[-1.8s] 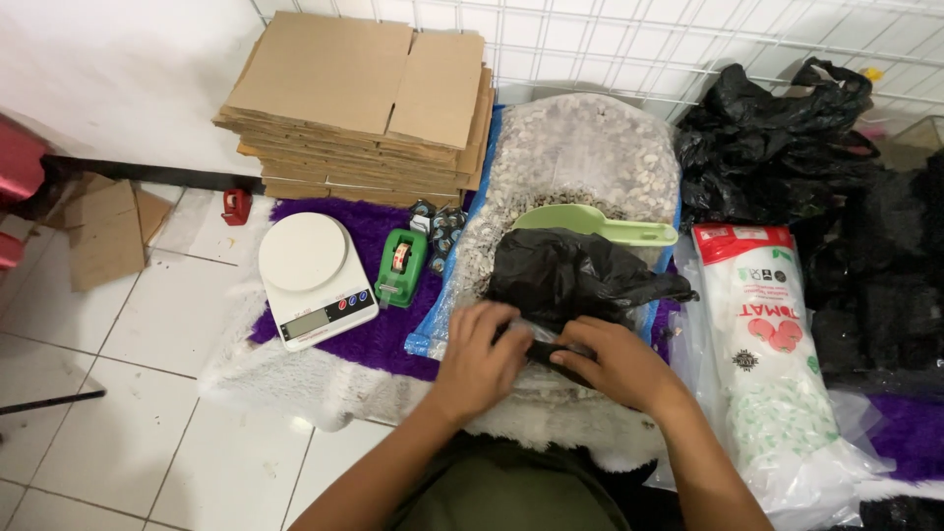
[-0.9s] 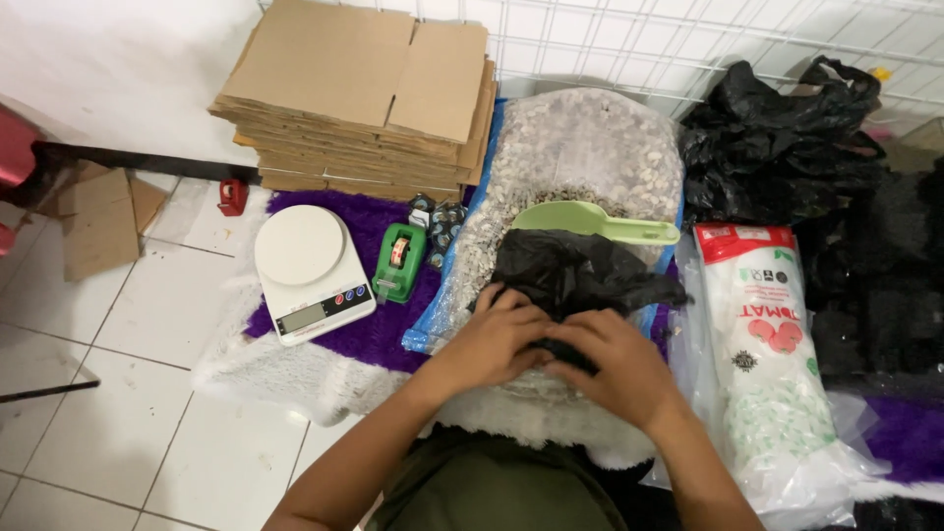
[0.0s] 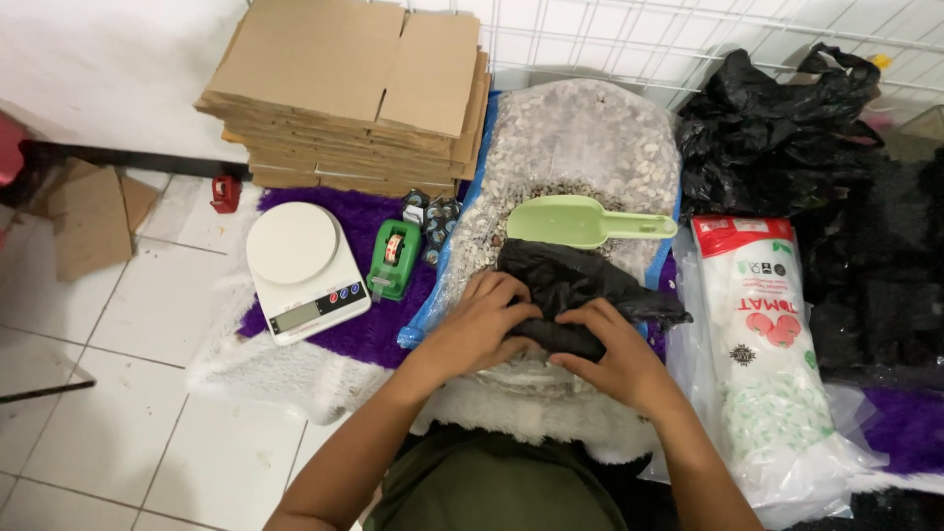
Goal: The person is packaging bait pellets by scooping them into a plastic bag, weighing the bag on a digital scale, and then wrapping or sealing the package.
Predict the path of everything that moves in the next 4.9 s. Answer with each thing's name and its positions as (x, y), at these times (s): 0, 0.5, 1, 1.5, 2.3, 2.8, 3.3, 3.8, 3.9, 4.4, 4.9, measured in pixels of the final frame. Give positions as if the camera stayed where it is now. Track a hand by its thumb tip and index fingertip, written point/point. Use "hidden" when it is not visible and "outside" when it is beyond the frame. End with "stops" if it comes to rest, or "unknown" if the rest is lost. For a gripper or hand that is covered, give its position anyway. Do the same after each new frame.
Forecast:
black plastic bag package: (568, 302) (566, 298) (573, 304) (574, 307) (576, 307) (576, 306) (572, 300) (575, 294) (574, 295) (567, 285) (554, 272)
left hand: (535, 344)/(537, 317) (534, 333)/(538, 304) (532, 339)/(544, 302) (537, 328)/(552, 301) (540, 328)/(560, 303) (533, 321)/(558, 287) (582, 359)/(589, 330) (583, 360)/(575, 344) (590, 353)/(579, 332) (585, 311)/(574, 279) (576, 295)/(569, 271)
right hand: (559, 356)/(556, 322) (570, 329)/(566, 308) (577, 335)/(571, 314) (581, 345)/(585, 304) (590, 324)/(591, 302) (584, 331)/(579, 300) (590, 324)/(583, 291) (598, 321)/(591, 284) (601, 321)/(594, 284) (596, 328)/(591, 282) (594, 304)/(579, 262)

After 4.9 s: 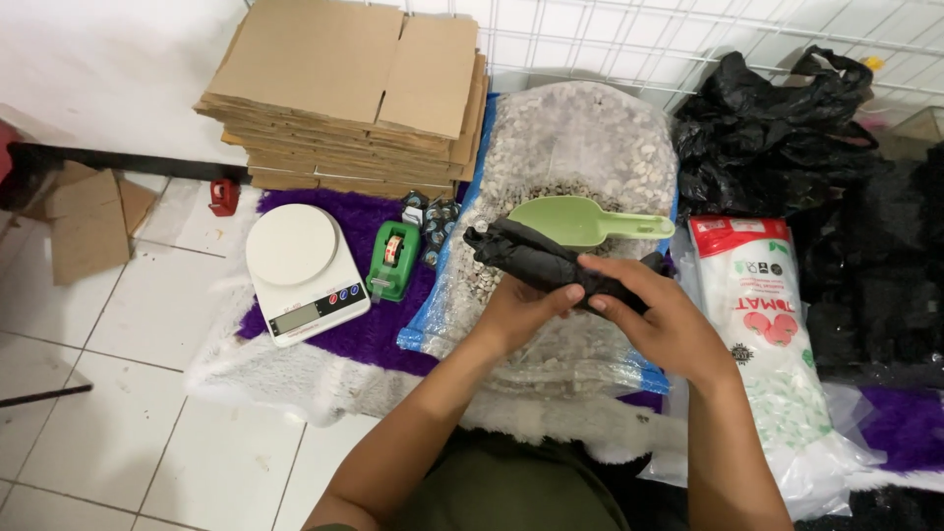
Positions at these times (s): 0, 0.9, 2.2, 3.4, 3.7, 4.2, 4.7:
black plastic bag package: (558, 270) (541, 250) (548, 298) (567, 303) (560, 304) (584, 310) (596, 322)
left hand: (579, 293)/(572, 269) (525, 256)/(535, 243) (582, 322)/(566, 291) (606, 304)/(578, 277) (610, 308)/(602, 300) (580, 283)/(570, 300) (563, 266)/(563, 319)
right hand: (597, 301)/(583, 259) (553, 372)/(552, 363) (583, 328)/(574, 277) (643, 316)/(655, 274) (593, 332)/(602, 289) (584, 340)/(600, 300) (619, 333)/(616, 306)

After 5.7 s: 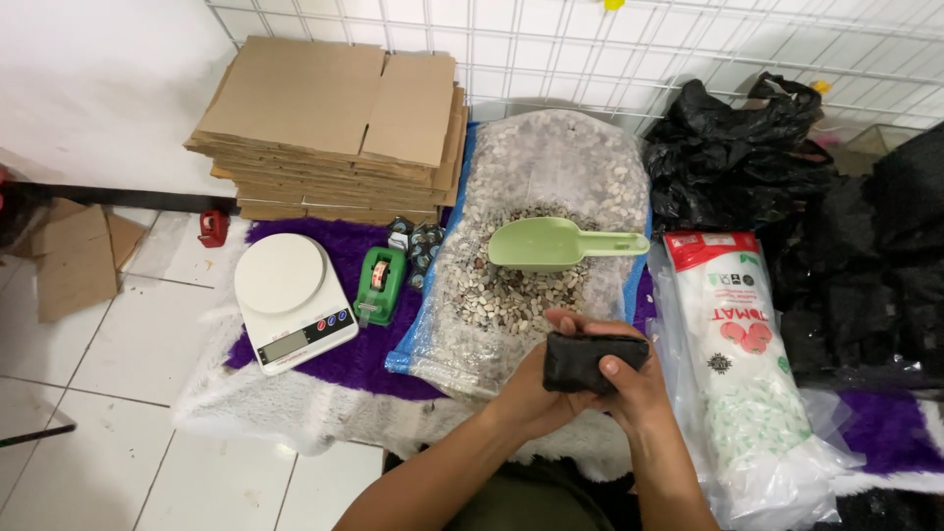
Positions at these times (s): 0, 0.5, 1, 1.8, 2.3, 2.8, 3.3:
black plastic bag package: (593, 361) (574, 341) (573, 320) (555, 300) (540, 303) (540, 301) (548, 305)
left hand: (584, 337)/(579, 351) (574, 306)/(548, 326) (536, 319)/(551, 291) (552, 316)/(550, 284) (535, 321)/(539, 289) stops
right hand: (595, 348)/(577, 322) (575, 339)/(572, 315) (574, 311)/(580, 301) (582, 273)/(587, 264) (550, 286)/(551, 287) (555, 283)/(557, 289) (550, 321)/(563, 276)

